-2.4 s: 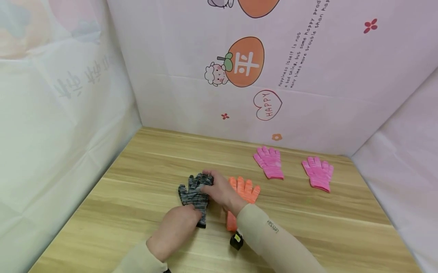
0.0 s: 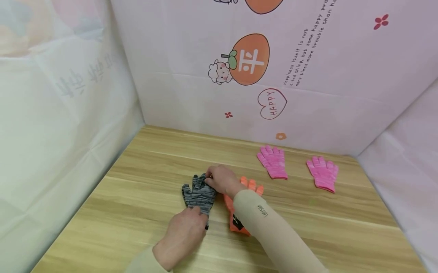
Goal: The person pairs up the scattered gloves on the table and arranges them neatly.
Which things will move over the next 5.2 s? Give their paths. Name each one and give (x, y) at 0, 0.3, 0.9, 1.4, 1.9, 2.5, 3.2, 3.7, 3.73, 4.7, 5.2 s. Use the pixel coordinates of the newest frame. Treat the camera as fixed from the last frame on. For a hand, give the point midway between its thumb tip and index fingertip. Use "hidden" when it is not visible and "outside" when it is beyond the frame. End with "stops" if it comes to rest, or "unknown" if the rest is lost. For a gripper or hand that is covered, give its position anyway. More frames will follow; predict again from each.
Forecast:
right hand: (210, 178) (216, 179) (215, 183) (216, 185) (209, 174) (204, 175) (202, 177) (190, 187) (190, 188) (203, 178) (202, 178)

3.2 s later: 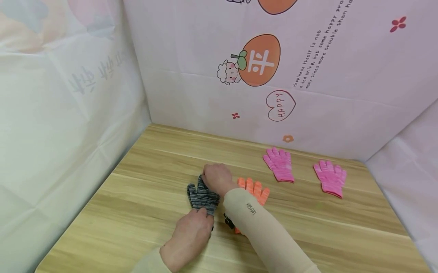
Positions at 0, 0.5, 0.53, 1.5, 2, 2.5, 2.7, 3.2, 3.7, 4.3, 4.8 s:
right hand: (208, 178) (196, 188) (195, 188) (209, 179) (207, 178) (218, 173) (231, 180) (228, 185) (228, 181) (223, 178) (213, 207)

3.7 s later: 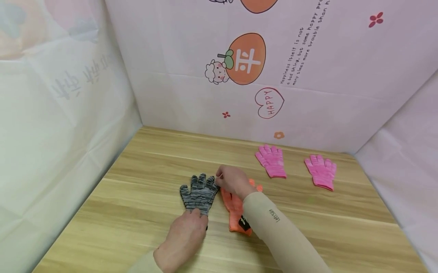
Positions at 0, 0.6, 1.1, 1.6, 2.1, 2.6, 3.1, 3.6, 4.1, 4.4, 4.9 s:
left hand: (205, 226) (204, 226) (200, 225) (199, 223) (187, 199) (190, 187) (185, 188) (183, 187) (189, 187) (187, 189) (191, 191)
right hand: (220, 180) (215, 177) (206, 206) (204, 219) stops

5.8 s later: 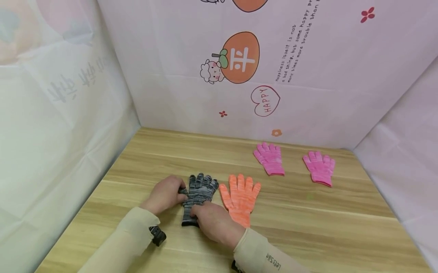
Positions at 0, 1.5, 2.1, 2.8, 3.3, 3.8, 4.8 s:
left hand: (189, 193) (195, 177) (199, 176) (199, 183) (199, 182) (206, 174) (205, 176)

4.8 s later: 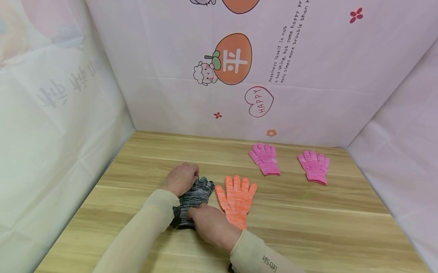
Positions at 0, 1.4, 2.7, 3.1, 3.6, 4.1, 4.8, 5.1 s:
left hand: (201, 178) (201, 180) (209, 180) (210, 180) (210, 182) (209, 183) (202, 203) (201, 210)

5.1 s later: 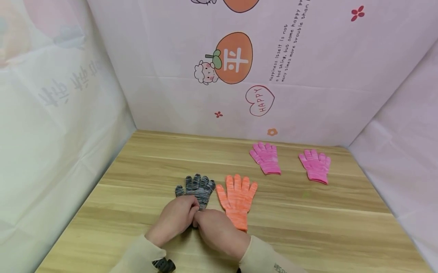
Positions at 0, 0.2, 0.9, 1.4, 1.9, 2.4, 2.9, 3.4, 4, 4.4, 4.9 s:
left hand: (202, 209) (201, 213) (196, 214) (204, 218) (205, 220) (205, 220) (205, 220) (206, 211) stops
right hand: (200, 225) (202, 226) (199, 224) (214, 190) (214, 184) (211, 184) (212, 186) (213, 184) (214, 182) (211, 181) (210, 190)

